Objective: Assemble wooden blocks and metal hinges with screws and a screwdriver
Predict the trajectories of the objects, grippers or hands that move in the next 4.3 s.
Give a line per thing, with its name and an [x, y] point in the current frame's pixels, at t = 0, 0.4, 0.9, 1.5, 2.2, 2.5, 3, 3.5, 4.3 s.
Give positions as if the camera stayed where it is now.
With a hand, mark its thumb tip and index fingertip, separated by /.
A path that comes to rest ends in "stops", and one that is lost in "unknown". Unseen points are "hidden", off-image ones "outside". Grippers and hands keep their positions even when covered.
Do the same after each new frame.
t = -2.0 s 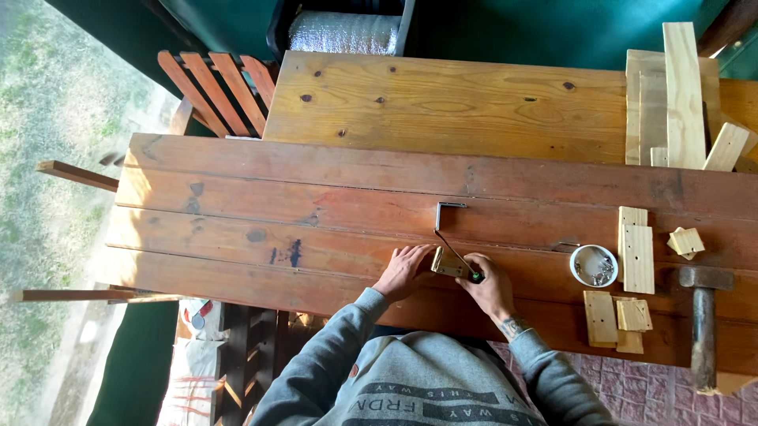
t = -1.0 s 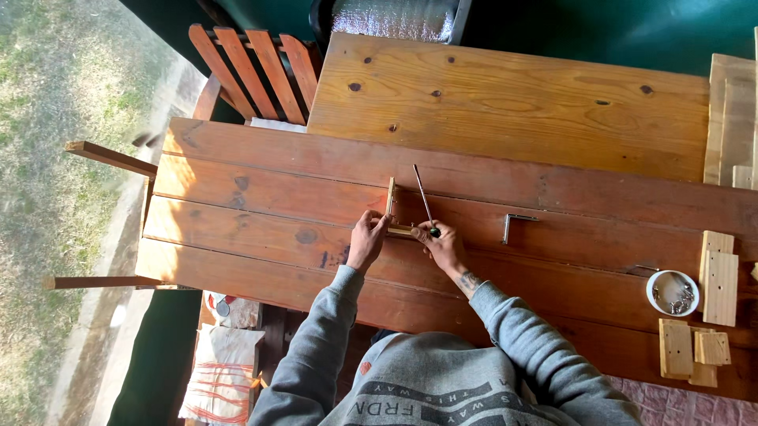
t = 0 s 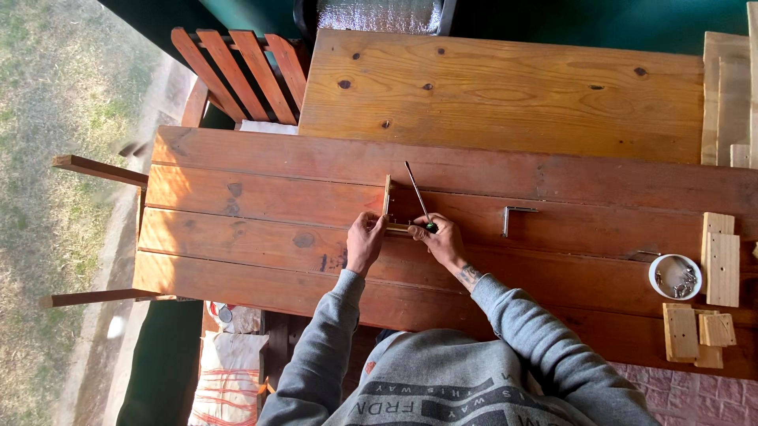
L-shaped wooden block assembly: [390, 214] [395, 215] [415, 214] stops
screwdriver with black and green handle: [420, 201] [434, 205] [562, 265] [630, 286] [635, 287] [631, 286] [633, 286] [646, 290] [643, 289]
left hand: [388, 215]/[381, 218] [382, 221]/[372, 216] [523, 311]/[514, 311] [539, 316]/[541, 312] [545, 318]/[544, 315] stops
right hand: [408, 226]/[414, 222] [426, 229]/[431, 229] [554, 286]/[546, 281] [602, 304]/[615, 302] [611, 304]/[628, 302] [602, 306]/[624, 302] [609, 309]/[632, 302] [616, 317]/[628, 309] [671, 341]/[711, 341]

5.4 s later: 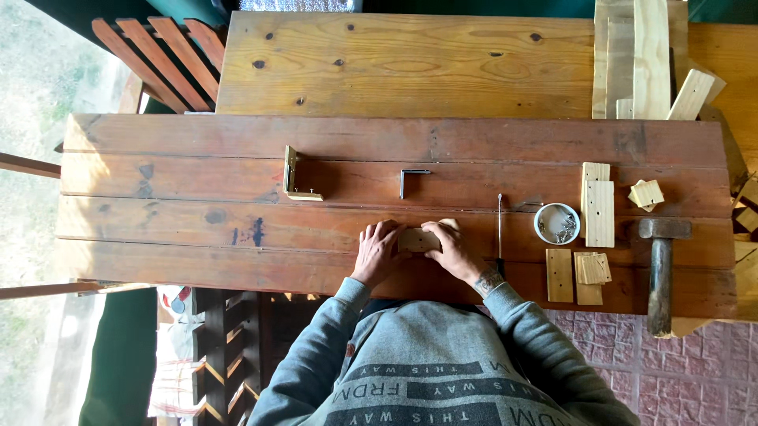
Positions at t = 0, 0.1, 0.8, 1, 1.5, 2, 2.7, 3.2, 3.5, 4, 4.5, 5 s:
metal L-bracket: [407, 176] [407, 176] [407, 176] [407, 176] [412, 175] [415, 178] [419, 190] [413, 241] [413, 248] stops
left hand: [412, 254]/[405, 225] [412, 254]/[405, 224] [410, 244]/[405, 218] [407, 218]/[403, 192] [405, 202]/[408, 188] [406, 203]/[407, 187] [407, 211]/[406, 188] [400, 249]/[405, 237] [403, 258]/[404, 244] stops
right hand: [426, 254]/[422, 229] [426, 254]/[423, 229] [425, 215]/[430, 205] [431, 184]/[436, 172] [426, 179]/[432, 175] [427, 181]/[434, 179] [431, 189]/[434, 188] [427, 238]/[431, 234] [423, 251]/[423, 240] stops

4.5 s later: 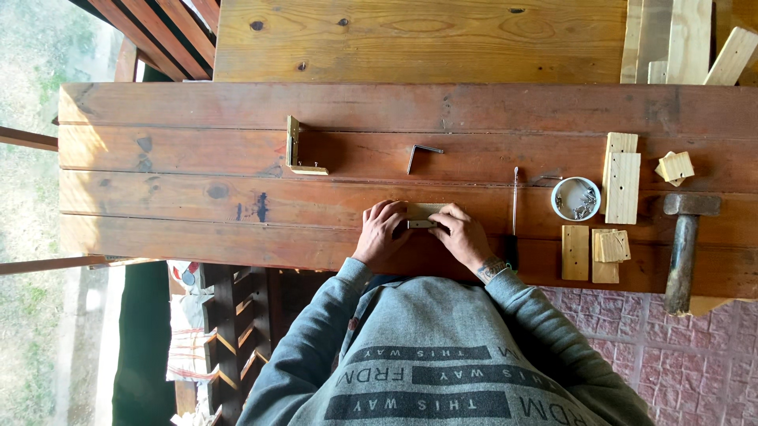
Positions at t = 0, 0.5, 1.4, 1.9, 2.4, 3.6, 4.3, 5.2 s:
rectangular drilled wooden block: [426, 214] [426, 214] [429, 214] [431, 214] [436, 212] [443, 213] [439, 212] [431, 212]
small metal screw: hidden hidden hidden hidden hidden [553, 207] [445, 222] [440, 222]
right hand: [430, 229]/[429, 219] [432, 230]/[433, 219] [435, 230]/[435, 220] [435, 230]/[435, 222] [449, 231]/[450, 218] [546, 207]/[545, 200] [445, 224]/[444, 219] [439, 225]/[441, 222]

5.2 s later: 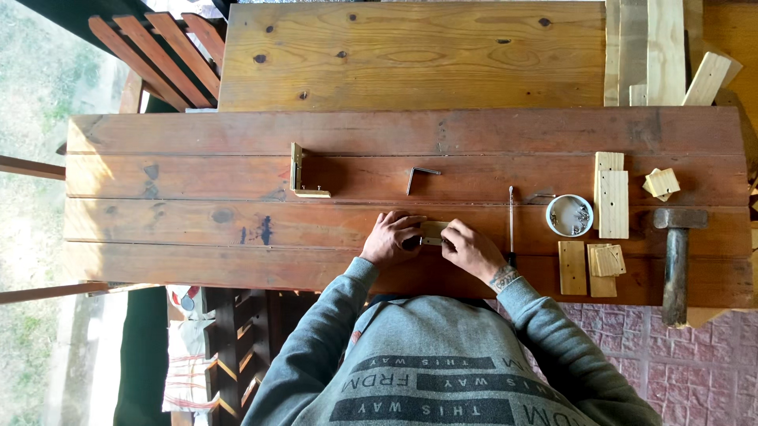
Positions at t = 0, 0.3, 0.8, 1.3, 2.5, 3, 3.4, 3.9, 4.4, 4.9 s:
small metal screw: hidden hidden hidden hidden hidden [472, 228] [430, 241] stops
right hand: [441, 244]/[443, 240] [439, 245]/[444, 242] [437, 243]/[448, 245] [548, 225]/[550, 223] [564, 222]/[563, 225] [480, 230]/[476, 226] [434, 243]/[431, 239] [426, 246]/[430, 241] [425, 248]/[432, 240] [428, 242]/[431, 239]

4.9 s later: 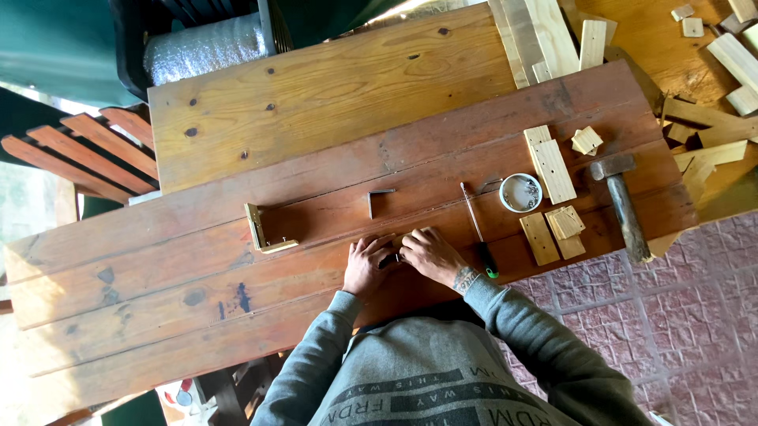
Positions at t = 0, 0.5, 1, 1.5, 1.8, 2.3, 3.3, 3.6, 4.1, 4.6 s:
screwdriver with black and green handle: [477, 228] [477, 228] [477, 228] [480, 224] [477, 227] [462, 255] [447, 250] hidden hidden hidden
rectangular drilled wooden block: [405, 243] [413, 238] [413, 239] [423, 238] [423, 237] [421, 238] [420, 238] [420, 235] [432, 227] hidden
metal L-bracket: [398, 257] [406, 254] [407, 254] [414, 250] [415, 248] [411, 249] [410, 250] [409, 250] hidden hidden
left hand: [403, 262]/[399, 250] [412, 260]/[405, 246] [410, 260]/[405, 247] [410, 258]/[406, 248] [410, 258]/[405, 246] [411, 256]/[404, 246] [418, 256]/[409, 249] [417, 257]/[406, 249] [409, 251]/[399, 245] [408, 251]/[401, 243]
right hand: [403, 257]/[405, 253] [413, 254]/[412, 250] [411, 255]/[415, 253] [465, 253]/[473, 233] [482, 261]/[492, 246] [497, 269]/[487, 258] [476, 257]/[471, 253] [435, 254]/[434, 255] [408, 259]/[400, 245] [406, 250]/[401, 243]

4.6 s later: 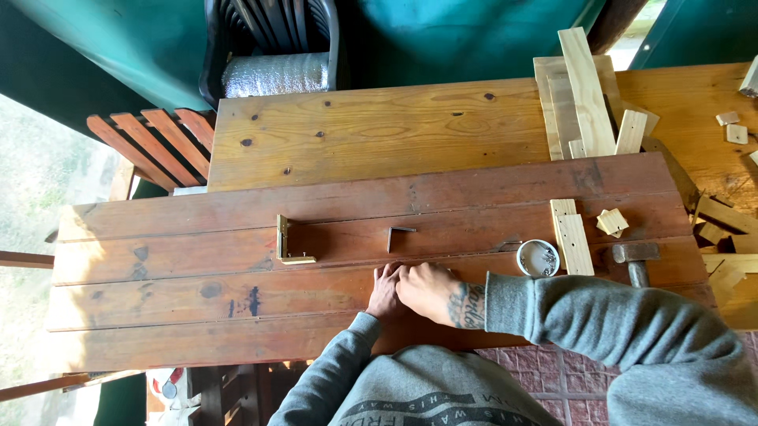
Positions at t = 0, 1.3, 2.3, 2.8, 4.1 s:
right hand: [415, 290]/[411, 282] [404, 302]/[408, 297] [420, 295]/[426, 292] [412, 301]/[426, 309] [419, 292]/[426, 295]

